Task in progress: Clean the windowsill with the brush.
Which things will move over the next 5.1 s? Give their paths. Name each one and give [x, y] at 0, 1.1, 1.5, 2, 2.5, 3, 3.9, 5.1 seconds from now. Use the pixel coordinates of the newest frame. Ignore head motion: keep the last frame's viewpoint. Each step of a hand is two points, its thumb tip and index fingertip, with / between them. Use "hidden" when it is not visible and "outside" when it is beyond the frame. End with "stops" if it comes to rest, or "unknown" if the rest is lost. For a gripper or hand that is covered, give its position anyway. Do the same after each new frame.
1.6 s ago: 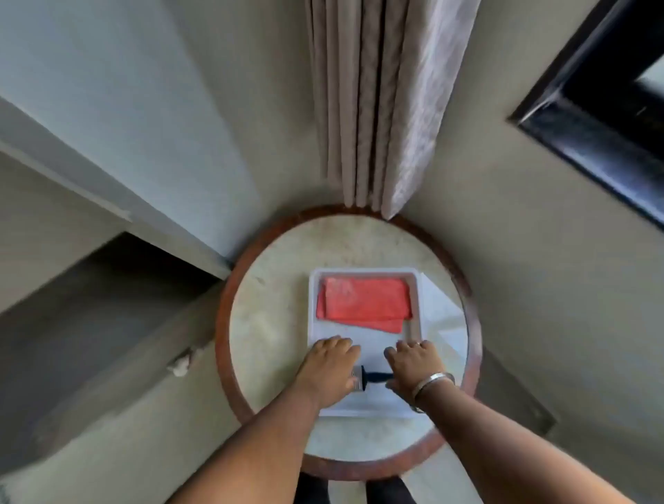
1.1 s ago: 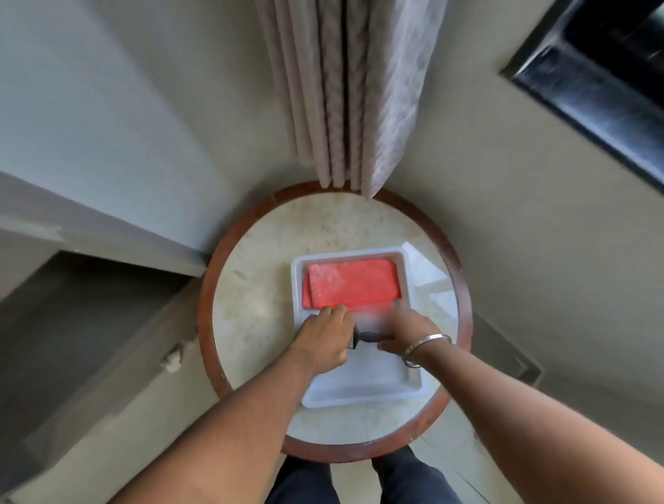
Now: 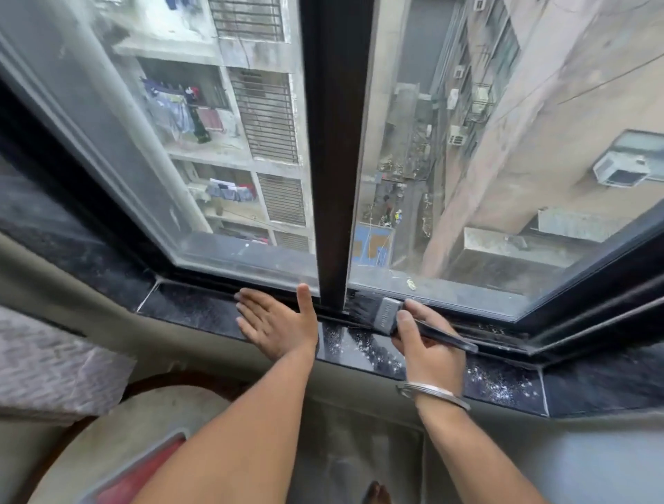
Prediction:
black paintbrush with metal band: [398, 320] [381, 328] [500, 363] [512, 367] [428, 315] [384, 349] [470, 345] [416, 311]
right hand: [404, 312]/[406, 303] [380, 345]/[371, 326] [489, 388]/[480, 360] [504, 384]/[500, 355] [433, 336]/[420, 311] [378, 364]/[373, 343] [466, 350]/[459, 336] [409, 314]/[412, 306]

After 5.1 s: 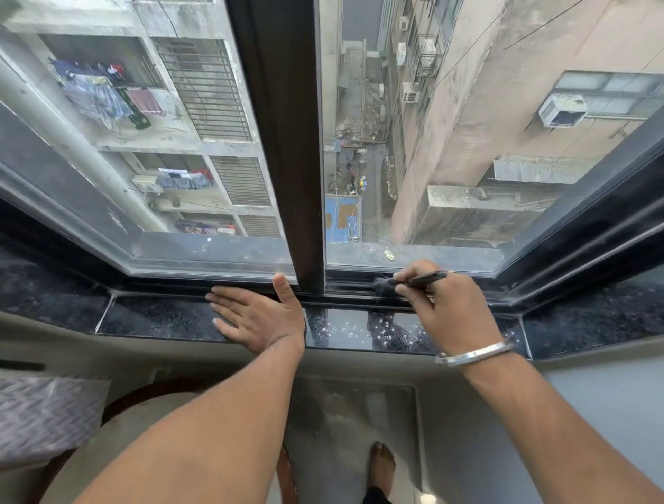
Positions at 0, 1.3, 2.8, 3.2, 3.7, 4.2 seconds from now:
black paintbrush with metal band: [408, 284] [415, 299] [459, 317] [491, 321] [499, 330] [490, 351]
left hand: [273, 270]/[218, 291] [273, 276]/[217, 294] [272, 275]/[216, 296] [272, 274]/[217, 296] [273, 273]/[220, 295] [281, 284]/[216, 292]
right hand: [401, 288]/[402, 279] [403, 297]/[402, 293] [455, 325]/[452, 315] [499, 328]/[488, 319] [491, 357]/[478, 335] [504, 353]/[498, 347]

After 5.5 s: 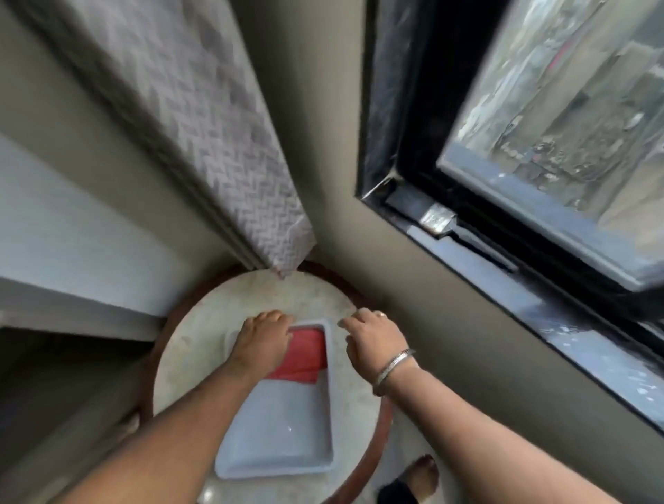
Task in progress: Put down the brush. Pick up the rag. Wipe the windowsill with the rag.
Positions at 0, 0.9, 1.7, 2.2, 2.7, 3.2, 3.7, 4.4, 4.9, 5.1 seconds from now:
red rag: [298, 354] [278, 352] outside outside outside [638, 372] outside [654, 376] outside outside
left hand: [290, 333]/[292, 319] [236, 349]/[239, 344] [576, 442]/[583, 428] outside [549, 205]/[484, 172] [553, 206]/[481, 177] [560, 205]/[485, 174] [547, 209]/[480, 177] [554, 207]/[483, 176] [556, 205]/[483, 175]
right hand: [353, 338]/[342, 324] [307, 353]/[316, 345] outside outside outside [563, 373]/[605, 326] outside [600, 383]/[603, 337] outside outside

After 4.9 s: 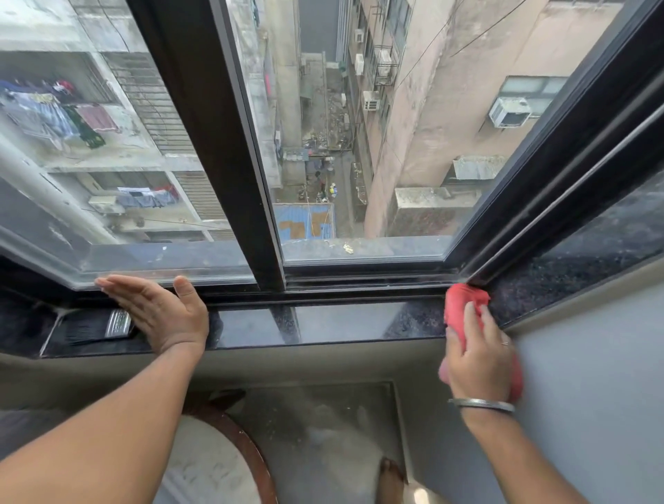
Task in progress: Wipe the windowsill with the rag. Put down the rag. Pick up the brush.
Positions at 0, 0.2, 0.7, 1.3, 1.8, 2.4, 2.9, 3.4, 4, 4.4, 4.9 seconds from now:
red rag: [475, 333] [444, 325] [276, 325] [300, 325] [315, 335] [419, 319] [337, 356] [269, 408] outside outside outside
left hand: [174, 274]/[115, 283] [173, 273]/[115, 283] [124, 295]/[44, 305] [126, 297]/[54, 305] [129, 297]/[54, 304] [250, 315]/[170, 295] [246, 317]/[170, 294] [244, 444]/[234, 435] outside outside [131, 353]/[108, 303]
right hand: [455, 330]/[473, 309] [410, 323]/[432, 303] [248, 363]/[231, 315] [271, 357]/[250, 317] [314, 363]/[285, 336] [389, 337]/[408, 308] [323, 382]/[317, 368] [261, 379]/[249, 361] [153, 503]/[149, 488] [158, 465]/[147, 462] [165, 337]/[165, 309]

